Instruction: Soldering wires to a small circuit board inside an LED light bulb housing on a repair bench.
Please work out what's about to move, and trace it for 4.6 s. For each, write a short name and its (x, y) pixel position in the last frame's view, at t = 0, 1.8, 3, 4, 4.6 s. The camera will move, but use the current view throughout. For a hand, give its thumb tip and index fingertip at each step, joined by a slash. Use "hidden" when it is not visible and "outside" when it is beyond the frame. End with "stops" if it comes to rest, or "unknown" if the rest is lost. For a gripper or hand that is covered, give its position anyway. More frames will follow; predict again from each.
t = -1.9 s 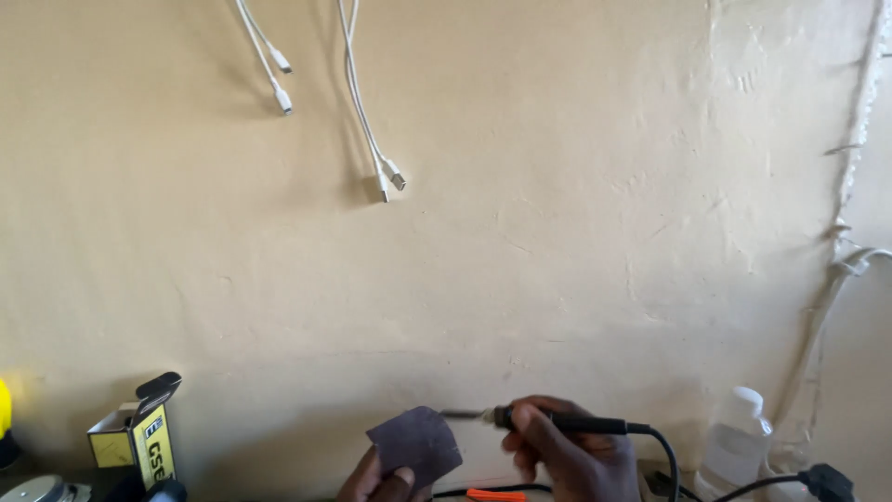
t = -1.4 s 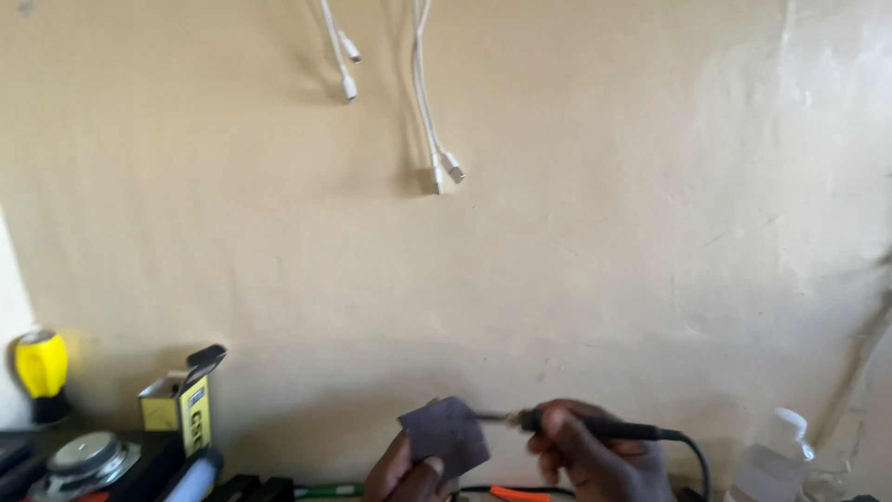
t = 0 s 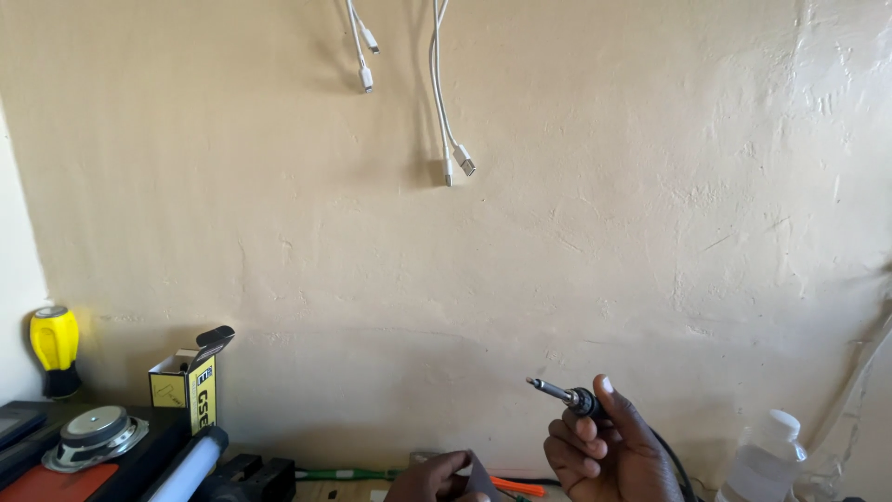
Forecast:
dark sandpaper piece: (478, 478) outside stops
white LED bulb with wired circuit board: hidden hidden (539, 446) (461, 497) outside
left hand: (488, 486)/(469, 450) (323, 497)/outside (404, 449)/(420, 452) (473, 406)/(471, 437) (489, 463)/(479, 494)
right hand: (600, 376)/(601, 423) (452, 429)/(441, 422) (593, 469)/(559, 411) (522, 430)/(518, 439) (494, 484)/(481, 453)

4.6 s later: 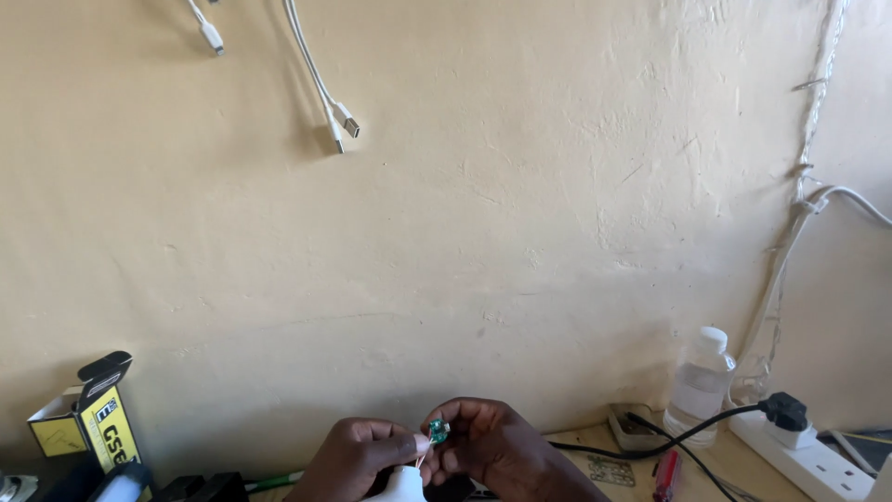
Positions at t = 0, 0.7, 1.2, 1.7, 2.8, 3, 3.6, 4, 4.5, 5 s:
white LED bulb with wired circuit board: (400, 492) outside outside outside outside outside outside outside outside outside
black USB charging cable: (640, 421) (640, 421) (640, 421) (633, 426) (477, 423) (463, 436) (455, 440) (449, 447) (477, 452) (486, 480)
left hand: (430, 443)/(421, 477) (428, 432)/(424, 460) (451, 455)/(454, 436) (458, 467)/(467, 457) (432, 462)/(443, 456) (425, 463)/(435, 454) (422, 463)/(429, 447) (425, 464)/(429, 447) (411, 457)/(419, 440) (406, 455)/(418, 447)
right hand: (440, 461)/(426, 432) (446, 452)/(429, 412) (477, 427)/(468, 405) (621, 384)/(605, 384) (483, 439)/(476, 438) (476, 443)/(464, 442) (463, 449)/(456, 440) (457, 456)/(449, 450) (494, 461)/(481, 462) (528, 491)/outside

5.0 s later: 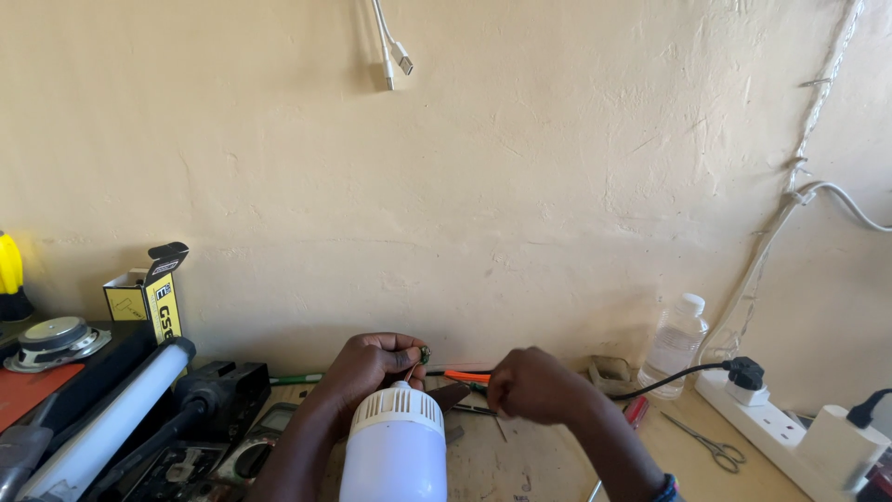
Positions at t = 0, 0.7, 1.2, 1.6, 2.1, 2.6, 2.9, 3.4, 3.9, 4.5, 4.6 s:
black USB charging cable: (481, 389) hidden hidden hidden hidden hidden hidden (611, 456) stops
thin metal needle: (500, 430) hidden hidden hidden hidden hidden (457, 351) (442, 351) stops
right hand: (515, 402)/(499, 411) (522, 405)/(519, 402) (520, 417)/(519, 407) (523, 412)/(530, 400) (500, 369)/(499, 377) (472, 397)/(468, 396) (472, 339)/(473, 338) (458, 341)/(452, 344) stops

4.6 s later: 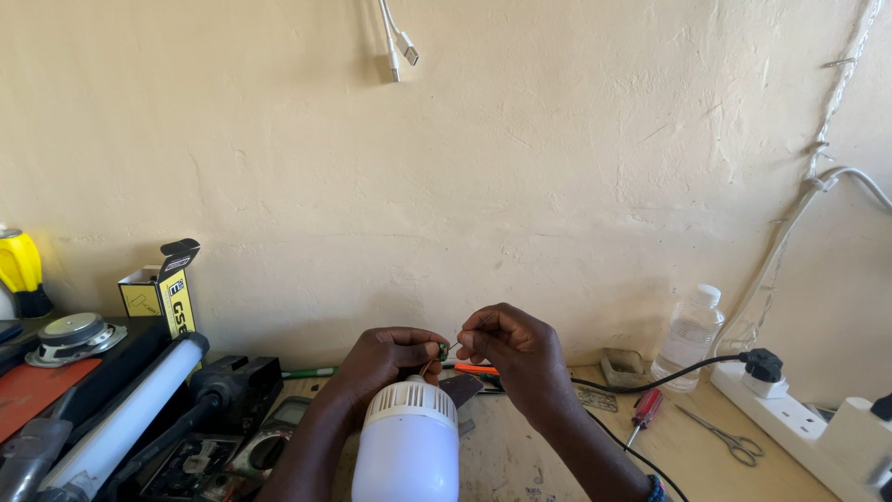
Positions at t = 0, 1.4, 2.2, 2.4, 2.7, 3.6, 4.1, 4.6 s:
black USB charging cable: (624, 446) (624, 446) (624, 446) (543, 387) (514, 315) (458, 342) stops
thin metal needle: (454, 344) (464, 358) (500, 415) stops
right hand: (464, 335)/(464, 337) (475, 348)/(473, 344) (544, 378)/(538, 371) (555, 380)/(554, 379) (526, 339)/(522, 329) (475, 339)/(464, 345) stops

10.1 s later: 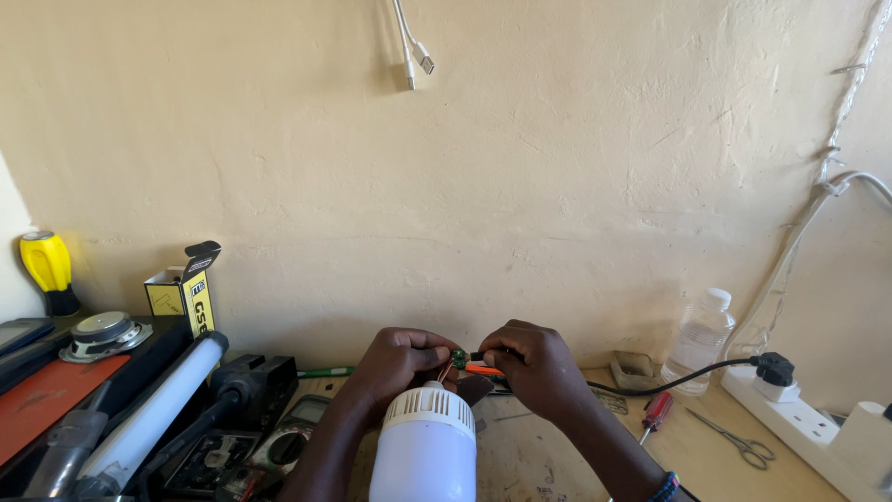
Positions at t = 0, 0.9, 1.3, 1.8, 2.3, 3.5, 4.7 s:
black USB charging cable: (477, 356) (475, 358) (475, 358) (476, 359) (475, 358) (470, 361) (537, 324)
left hand: (447, 355)/(461, 353) (459, 364)/(460, 365) (458, 365)/(461, 363) (449, 365)/(462, 363) (459, 366)/(462, 368) (448, 366)/(453, 366) (438, 358)/(442, 348)
right hand: (490, 354)/(479, 357) (487, 356)/(477, 360) (488, 357)/(478, 360) (490, 358)/(478, 361) (489, 358)/(479, 362) (488, 361)/(475, 366) (550, 329)/(541, 329)

